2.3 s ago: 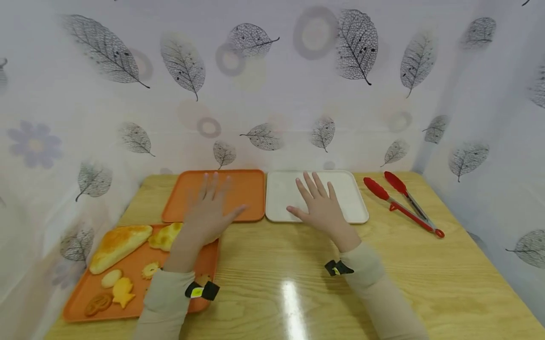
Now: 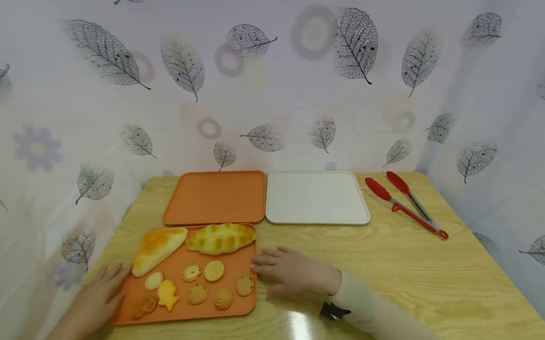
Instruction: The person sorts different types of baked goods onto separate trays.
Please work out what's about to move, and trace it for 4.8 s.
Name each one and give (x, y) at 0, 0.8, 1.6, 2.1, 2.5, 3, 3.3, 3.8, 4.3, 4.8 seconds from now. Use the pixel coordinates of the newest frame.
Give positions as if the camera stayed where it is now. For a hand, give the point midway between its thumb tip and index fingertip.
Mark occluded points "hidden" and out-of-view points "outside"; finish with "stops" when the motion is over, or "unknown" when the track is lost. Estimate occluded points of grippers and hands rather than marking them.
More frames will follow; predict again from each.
orange serving tray with cookies: (187, 272) (245, 267) (291, 265) (304, 265) stops
long ridged bread: (221, 238) (269, 235) (310, 235) (321, 235) stops
triangular bread: (158, 247) (210, 241) (250, 239) (261, 239) stops
round patterned cracker: (214, 270) (267, 268) (310, 267) (323, 266) stops
scalloped flower-shaped cookie: (192, 273) (244, 268) (287, 266) (300, 266) stops
left hand: (128, 279) (184, 278) (228, 281) (242, 284) stops
right hand: (257, 281) (310, 277) (351, 270) (362, 265) (374, 242) (390, 198) (405, 193) (414, 204) (410, 217) (418, 205)

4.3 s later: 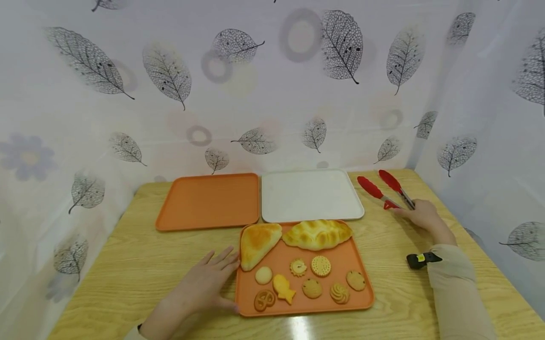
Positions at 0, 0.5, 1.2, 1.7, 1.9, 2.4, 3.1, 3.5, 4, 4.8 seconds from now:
red and steel tongs: (399, 200) (402, 198) (394, 193) (380, 210) (376, 219) (372, 223) (376, 222) (378, 213) (355, 191) (289, 172)
long ridged bread: (317, 235) (317, 235) (317, 235) (317, 235) (317, 235) (317, 235) (321, 233) (323, 222) (301, 202) (245, 181)
right hand: (402, 213) (410, 202) (402, 200) (390, 216) (385, 222) (377, 227) (384, 225) (391, 218) (367, 196) (299, 172)

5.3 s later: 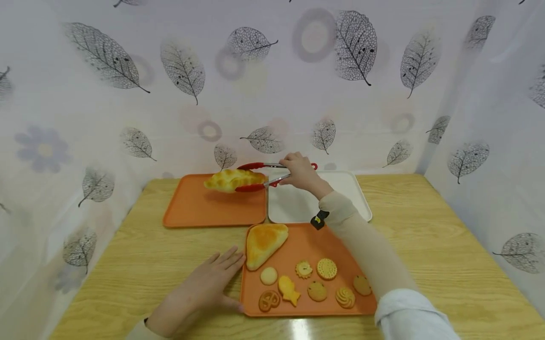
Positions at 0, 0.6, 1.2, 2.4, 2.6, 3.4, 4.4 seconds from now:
red and steel tongs: (272, 175) (265, 174) (269, 174) (310, 215) (311, 221) (308, 226) (324, 217)
triangular bread: (265, 243) (265, 243) (265, 243) (265, 243) (265, 243) (262, 240) (278, 227)
right hand: (278, 173) (271, 173) (275, 174) (318, 213) (320, 220) (314, 225) (333, 216)

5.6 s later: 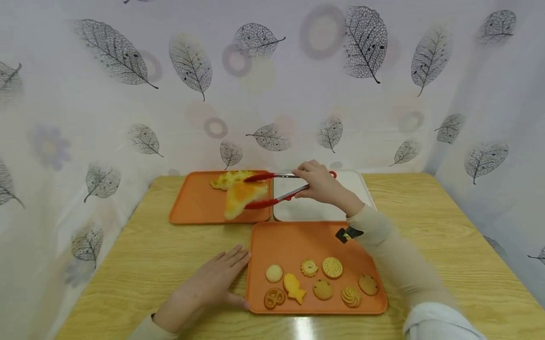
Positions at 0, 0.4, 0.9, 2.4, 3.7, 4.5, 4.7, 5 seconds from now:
red and steel tongs: (284, 186) (264, 185) (241, 188) (256, 189) (340, 214) (370, 235) (370, 241) (371, 247)
triangular bread: (243, 196) (223, 193) (203, 197) (195, 200) stops
right hand: (293, 186) (269, 185) (246, 189) (262, 192) (352, 217) (384, 233) (383, 239) (383, 245)

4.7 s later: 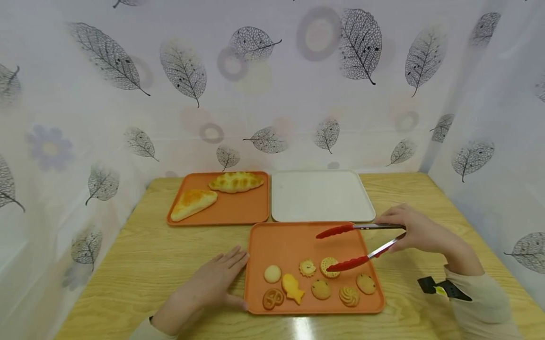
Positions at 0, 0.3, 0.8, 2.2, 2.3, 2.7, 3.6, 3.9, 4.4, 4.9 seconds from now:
red and steel tongs: (367, 241) (368, 247) (369, 248) (380, 202) (381, 198) (382, 191) (377, 190) (380, 190) (375, 189) (355, 205)
round patterned cracker: (330, 267) (330, 267) (330, 267) (336, 192) (339, 187) (345, 180) stops
right hand: (380, 239) (380, 245) (380, 246) (389, 206) (390, 205) (390, 196) (384, 194) (387, 194) (380, 193) (365, 206)

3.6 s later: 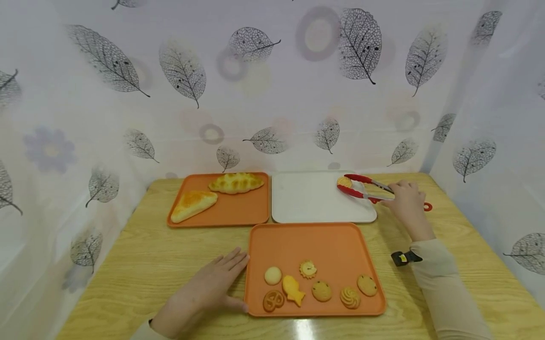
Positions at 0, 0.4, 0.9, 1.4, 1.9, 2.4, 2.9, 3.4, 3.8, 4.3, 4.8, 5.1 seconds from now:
red and steel tongs: (378, 191) (380, 191) (376, 189) (355, 206) (348, 236) (347, 247) (347, 243) (361, 222) (378, 207) (391, 203) stops
scalloped flower-shaped cookie: (308, 269) (308, 269) (308, 269) (308, 269) (308, 269) (311, 271) (309, 263) (318, 233) (333, 211) (347, 202) (353, 204) (352, 205)
right hand: (385, 195) (387, 194) (380, 193) (365, 207) (359, 231) (356, 242) (357, 240) (371, 222) (389, 210) (400, 205) stops

